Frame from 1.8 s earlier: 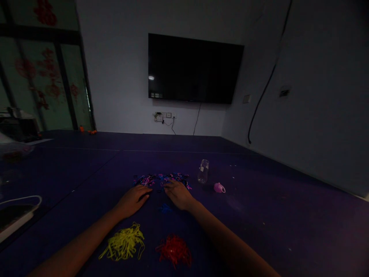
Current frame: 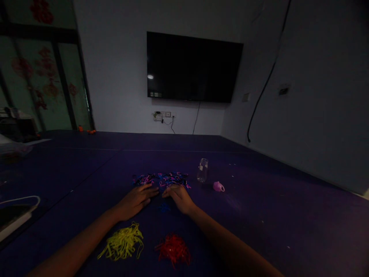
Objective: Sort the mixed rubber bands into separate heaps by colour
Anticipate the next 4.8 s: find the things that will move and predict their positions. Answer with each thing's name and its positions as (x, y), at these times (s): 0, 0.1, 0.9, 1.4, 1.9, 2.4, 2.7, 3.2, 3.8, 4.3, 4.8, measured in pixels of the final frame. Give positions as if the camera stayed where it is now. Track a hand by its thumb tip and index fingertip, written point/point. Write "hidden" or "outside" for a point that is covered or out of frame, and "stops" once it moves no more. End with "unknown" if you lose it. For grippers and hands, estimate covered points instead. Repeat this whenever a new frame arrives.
left hand: (150, 201)/(160, 195) (151, 202)/(160, 196) (149, 198)/(152, 188) stops
right hand: (168, 187)/(162, 199) (167, 188)/(162, 202) (164, 191)/(161, 195) (171, 183)/(166, 201) (167, 189)/(167, 191) (167, 190)/(166, 192) (167, 189)/(165, 189) (166, 191)/(164, 188) (165, 192)/(164, 186) (165, 190)/(163, 186) (168, 185)/(165, 182)

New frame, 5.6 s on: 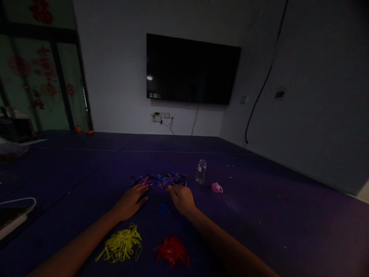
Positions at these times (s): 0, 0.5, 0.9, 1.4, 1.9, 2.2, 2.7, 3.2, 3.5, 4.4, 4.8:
right hand: (168, 187)/(165, 195) (164, 194)/(167, 197) (166, 194)/(167, 197) (166, 192)/(166, 196) (166, 191)/(163, 198) (169, 188)/(166, 197) (190, 180)/(191, 188) (188, 179)/(189, 186) (163, 197)/(167, 207) (187, 178)/(187, 190) (183, 181)/(187, 190)

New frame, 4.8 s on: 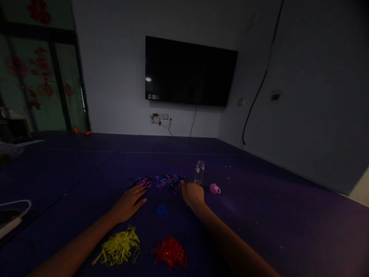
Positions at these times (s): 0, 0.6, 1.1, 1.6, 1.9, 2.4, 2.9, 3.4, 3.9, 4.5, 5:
left hand: (146, 201)/(148, 192) (146, 200)/(148, 193) (146, 201)/(148, 192) (149, 206)/(151, 197) (153, 212)/(153, 194) (156, 187)/(157, 185) (156, 191)/(159, 189) (156, 189)/(158, 187) (155, 191)/(157, 189) (156, 190)/(157, 194) (162, 195)/(154, 208)
right hand: (181, 183)/(185, 191) (178, 179)/(174, 194) (169, 185)/(161, 205) (168, 187)/(166, 192) (169, 187)/(165, 187) (168, 186)/(165, 187) (171, 180)/(165, 180) (174, 181)/(166, 187) (169, 188)/(165, 198) (182, 179)/(179, 183) (183, 178)/(179, 179)

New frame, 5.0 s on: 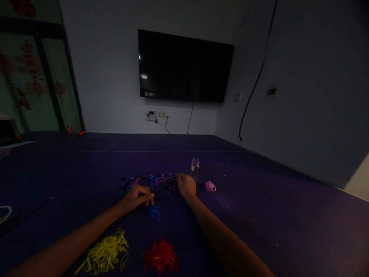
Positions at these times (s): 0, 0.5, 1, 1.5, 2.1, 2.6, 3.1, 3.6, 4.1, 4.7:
blue rubber band: hidden hidden hidden hidden hidden hidden (170, 179) (153, 194) hidden hidden
left hand: (155, 195)/(147, 209) (149, 190)/(151, 192) (149, 189)/(152, 192) (150, 190)/(152, 192) (150, 189)/(152, 193) (150, 189)/(152, 193) (150, 189)/(151, 193) (151, 195)/(157, 192) (150, 193)/(153, 187) (151, 192)/(153, 182)
right hand: (179, 176)/(175, 177) (176, 178)/(174, 182) (175, 180)/(175, 184) (176, 177)/(173, 181) (176, 180)/(176, 185) (176, 180)/(175, 186) (169, 180)/(169, 180) (153, 193)/(153, 195) (169, 180)/(165, 176) (157, 189)/(154, 185)

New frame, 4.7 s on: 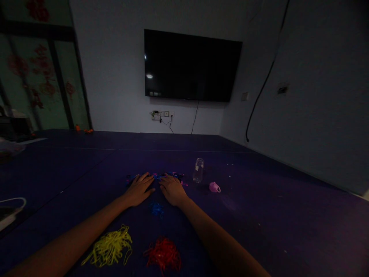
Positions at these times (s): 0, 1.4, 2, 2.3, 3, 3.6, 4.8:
left hand: (155, 190)/(157, 180) (156, 189)/(158, 181) (156, 189)/(158, 178) (156, 189)/(158, 180) (157, 188)/(161, 180) (150, 183)/(156, 182) (150, 186)/(158, 185)

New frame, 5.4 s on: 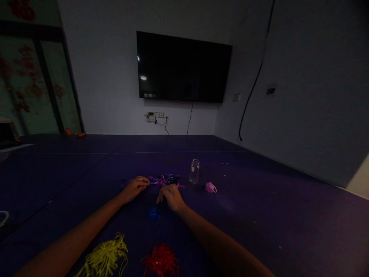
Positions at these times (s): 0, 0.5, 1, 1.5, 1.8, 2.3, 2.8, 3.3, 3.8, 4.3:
blue rubber band: (151, 183) (152, 210) hidden hidden hidden hidden hidden hidden hidden hidden
left hand: (146, 186)/(152, 186) (146, 203)/(149, 211) (149, 188)/(154, 186) (149, 190)/(154, 186) (149, 191)/(154, 186) (148, 189)/(152, 180) (150, 189)/(152, 187) (150, 191)/(158, 184) (150, 192)/(157, 188) (154, 191)/(155, 204)
right hand: (162, 193)/(160, 203) (168, 185)/(163, 194) (166, 186)/(162, 195) (164, 186)/(161, 195) (165, 186)/(162, 195) (164, 187)/(161, 196) (161, 189)/(157, 187) (157, 193)/(154, 184) (159, 192)/(157, 186) (162, 190)/(158, 184)

